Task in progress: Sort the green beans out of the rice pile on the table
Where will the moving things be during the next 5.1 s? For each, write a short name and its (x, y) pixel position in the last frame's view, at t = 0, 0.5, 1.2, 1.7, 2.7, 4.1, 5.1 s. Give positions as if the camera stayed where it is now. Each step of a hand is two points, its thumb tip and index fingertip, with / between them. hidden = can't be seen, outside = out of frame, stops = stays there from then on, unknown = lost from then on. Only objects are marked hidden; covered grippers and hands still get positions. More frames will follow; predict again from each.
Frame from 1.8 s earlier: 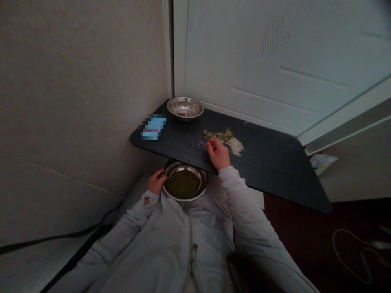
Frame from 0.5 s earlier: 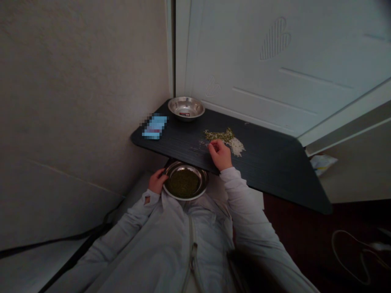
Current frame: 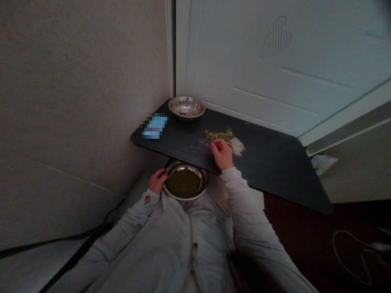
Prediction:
clear plastic card: (205, 145) (218, 148) (213, 151) (205, 151) (202, 156) (195, 146) (193, 160)
left hand: (168, 175)/(168, 169) (167, 175)/(168, 169) (168, 176)/(169, 169) (173, 178)/(176, 173) stops
right hand: (213, 145)/(212, 145) (226, 147)/(226, 148) (221, 148)/(221, 149) (215, 152)/(215, 153) (212, 156)/(213, 156) (205, 147)/(204, 147) (203, 159)/(203, 160)

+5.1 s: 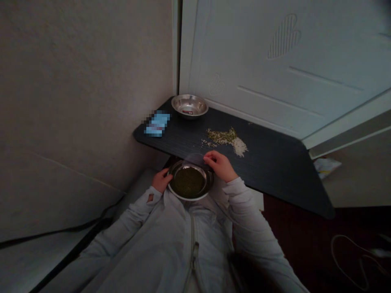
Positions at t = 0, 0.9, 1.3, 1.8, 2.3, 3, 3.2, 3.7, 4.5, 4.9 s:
clear plastic card: (195, 159) (218, 145) (216, 146) (212, 146) (211, 147) (211, 151) (214, 149) (220, 153) (210, 153) (218, 146)
right hand: (206, 158)/(205, 159) (227, 145)/(226, 142) (226, 146)/(225, 142) (221, 148)/(219, 145) (220, 149)/(219, 146) (220, 152)/(218, 150) (224, 151)/(222, 148) (229, 154)/(229, 152) (220, 156)/(218, 153) (227, 149)/(228, 144)

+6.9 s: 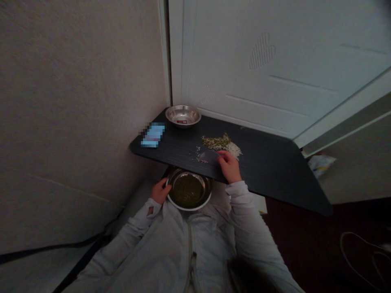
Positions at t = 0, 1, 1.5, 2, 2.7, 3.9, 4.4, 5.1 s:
clear plastic card: (210, 155) (208, 158) (202, 162) (203, 163) (211, 158) (209, 164) stops
right hand: (220, 159)/(217, 153) (219, 160)/(215, 155) (213, 166)/(208, 161) (213, 168)/(210, 163) (221, 160)/(219, 156) (220, 162)/(216, 160) stops

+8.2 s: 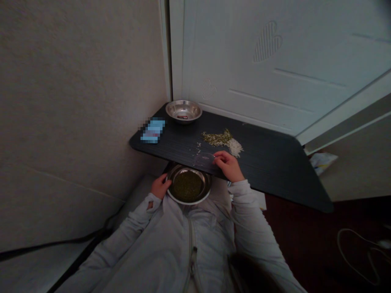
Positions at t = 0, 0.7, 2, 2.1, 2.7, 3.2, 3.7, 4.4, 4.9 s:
clear plastic card: (206, 158) (211, 156) (210, 156) (210, 156) (207, 156) (207, 156) (208, 157) (207, 170) (207, 172)
right hand: (216, 160)/(214, 157) (221, 157)/(219, 155) (220, 159)/(218, 156) (221, 158)/(218, 155) (217, 159)/(215, 156) (217, 159)/(215, 157) (217, 159)/(215, 156) (216, 172)/(216, 168) (217, 172)/(217, 168)

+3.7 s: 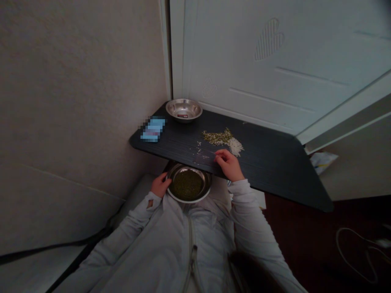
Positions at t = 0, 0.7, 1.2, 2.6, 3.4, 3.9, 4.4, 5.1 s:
clear plastic card: (208, 155) (208, 169) (207, 171) (209, 154) (201, 161) (206, 146) (202, 150) (195, 159)
right hand: (218, 158)/(215, 155) (216, 171)/(216, 167) (217, 171)/(217, 167) (219, 159)/(219, 156) (209, 162)/(208, 159) (217, 148)/(216, 144) (214, 150)/(211, 146) (206, 158)/(203, 155)

